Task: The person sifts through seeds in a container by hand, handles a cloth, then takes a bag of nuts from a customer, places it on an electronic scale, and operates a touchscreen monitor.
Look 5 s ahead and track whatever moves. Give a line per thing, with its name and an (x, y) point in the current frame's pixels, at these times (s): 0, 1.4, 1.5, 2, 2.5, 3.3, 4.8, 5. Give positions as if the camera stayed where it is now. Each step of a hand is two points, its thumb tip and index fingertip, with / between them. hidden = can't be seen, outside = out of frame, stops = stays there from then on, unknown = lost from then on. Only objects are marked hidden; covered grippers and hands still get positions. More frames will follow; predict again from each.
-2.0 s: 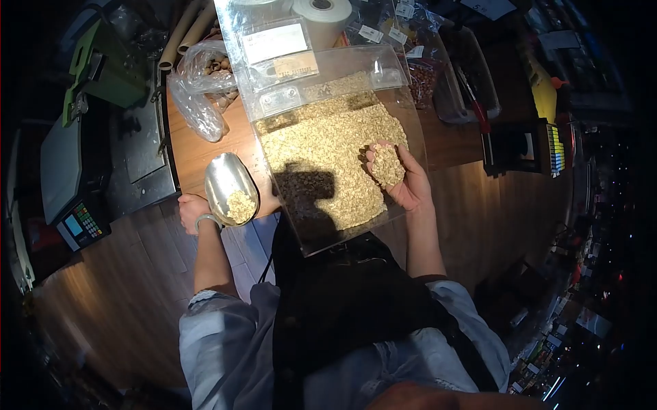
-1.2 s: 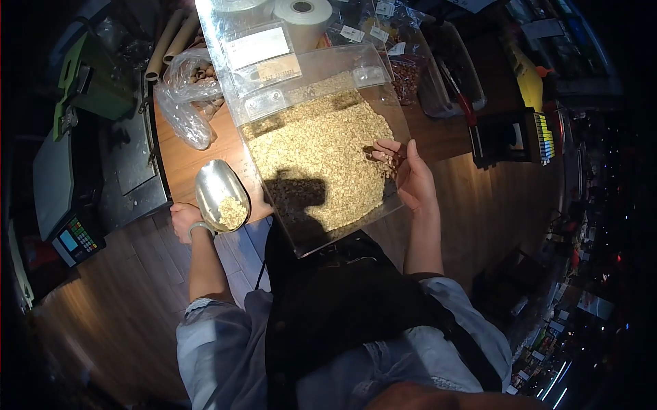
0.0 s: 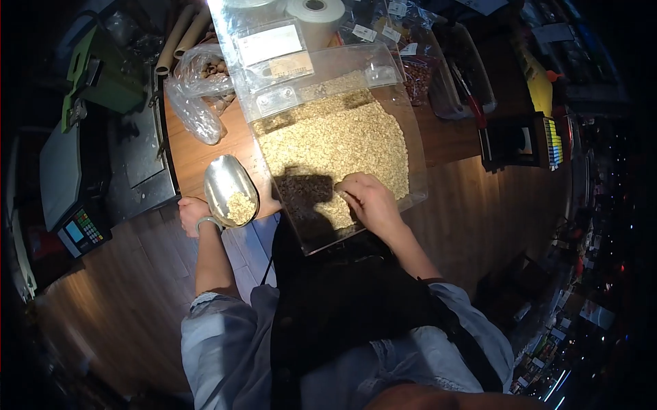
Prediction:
right hand: (347, 196)/(342, 188) (386, 148)/(387, 129) (376, 138)/(378, 120) (322, 93)/(319, 88) (313, 124)/(319, 115) (361, 177)/(356, 166) (298, 98)/(296, 97) (283, 124)/(282, 117)

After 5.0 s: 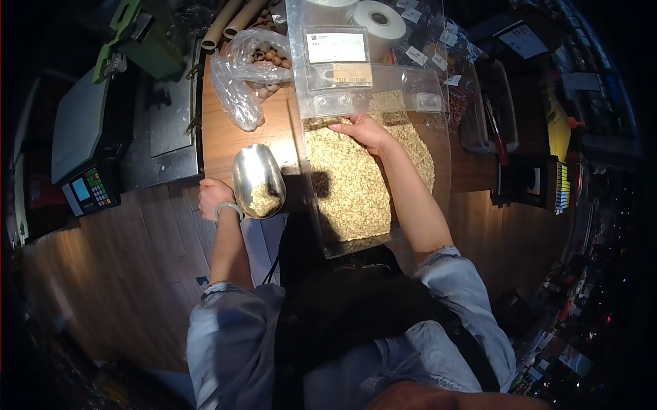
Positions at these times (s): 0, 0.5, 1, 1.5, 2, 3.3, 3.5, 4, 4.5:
left hand: (203, 180)/(209, 189) (202, 181)/(209, 190) (203, 181)/(209, 189) (201, 177)/(206, 187) (191, 178)/(206, 180) (171, 188)/(172, 190) (174, 170)/(173, 170) (218, 180)/(221, 171) (249, 174)/(250, 160)
right hand: (328, 127)/(325, 119) (350, 171)/(345, 157) (419, 179)/(414, 161) (410, 175)/(414, 154) (385, 187)/(398, 149) (354, 204)/(366, 193) (350, 213)/(362, 202) stops

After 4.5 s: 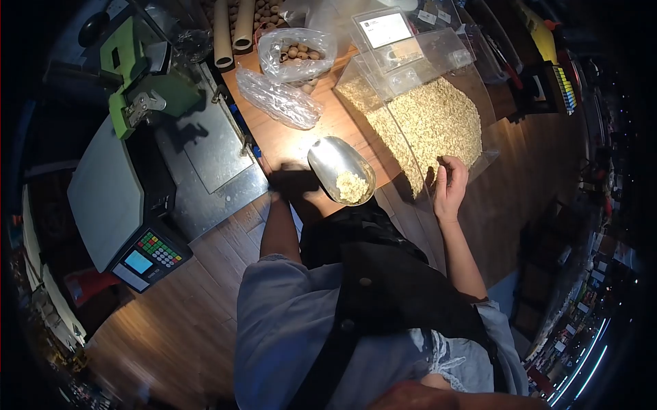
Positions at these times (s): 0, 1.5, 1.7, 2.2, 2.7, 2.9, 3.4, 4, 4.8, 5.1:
blue cloth: hidden (272, 231) (323, 155) (334, 156) (359, 142) (317, 156) (262, 180) (278, 297) (226, 284) (225, 282)
left hand: (299, 173)/(294, 160) (257, 221)/(253, 209) (330, 156)/(320, 141) (394, 142)/(402, 128) (373, 119)/(374, 114) (303, 116)/(306, 116) (204, 168)/(220, 156) (234, 296)/(217, 281) (206, 283)/(206, 276) (211, 278)/(212, 271)
right hand: (441, 167)/(446, 159) (439, 171)/(440, 165) (440, 173)/(441, 167) (437, 174)/(439, 170) (437, 175)/(438, 170) (437, 175)/(438, 170) (419, 165)/(419, 145) (239, 280)/(240, 282) (213, 261)/(213, 261) (221, 254)/(221, 254)

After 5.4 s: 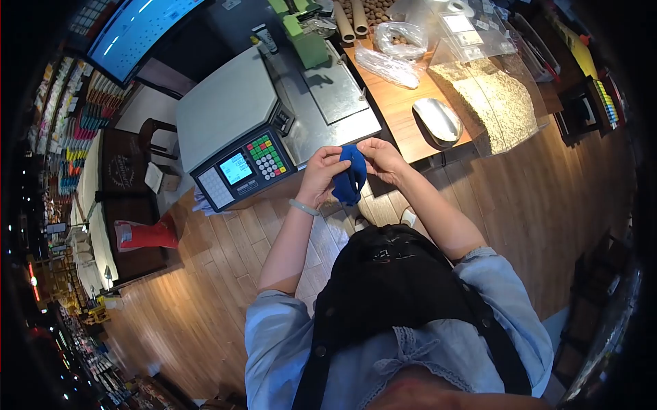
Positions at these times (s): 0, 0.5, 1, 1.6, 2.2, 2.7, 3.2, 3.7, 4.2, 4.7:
blue cloth: (350, 173) (404, 157) (426, 140) (422, 140) (417, 140) (421, 136) (398, 160) (371, 163) hidden hidden
left hand: (346, 159)/(346, 153) (405, 145)/(404, 142) (434, 123)/(431, 123) (432, 123)/(427, 121) (428, 124)/(427, 121) (429, 128)/(429, 122) (395, 154)/(392, 144) (295, 222)/(295, 224) (290, 275)/(289, 271) (297, 279)/(296, 273)
right hand: (359, 145)/(357, 147) (421, 142)/(420, 143) (439, 132)/(437, 132) (440, 120)/(442, 118) (447, 124)/(445, 119) (436, 117)/(435, 124) (395, 144)/(397, 145) (368, 160)/(372, 163) (361, 138)/(361, 138) (362, 139)/(361, 138)

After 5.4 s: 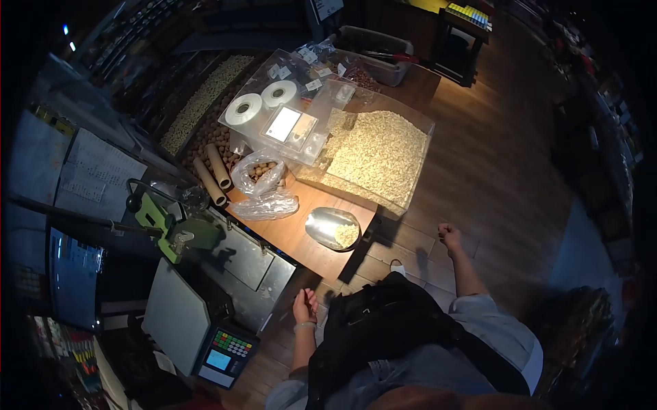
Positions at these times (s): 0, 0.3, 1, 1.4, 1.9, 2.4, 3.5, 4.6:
left hand: (300, 289)/(308, 289) (295, 269)/(309, 261) (294, 263)/(310, 269) stops
right hand: (437, 228)/(436, 230) (448, 150)/(444, 145) (325, 104)/(328, 101) (325, 100)/(329, 100) (332, 93)/(329, 94) (344, 123)/(339, 125) (337, 129)/(330, 108) (333, 118)/(325, 102)

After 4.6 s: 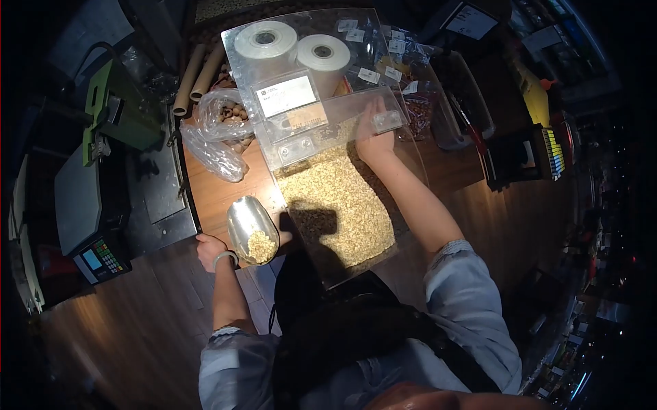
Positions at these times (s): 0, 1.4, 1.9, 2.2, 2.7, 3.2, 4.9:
right hand: (354, 126)/(363, 104) (354, 137)/(359, 126) (340, 175)/(335, 166) (344, 127)/(347, 122) (306, 141)/(305, 138) (339, 207)/(333, 194) (368, 213)/(365, 205)

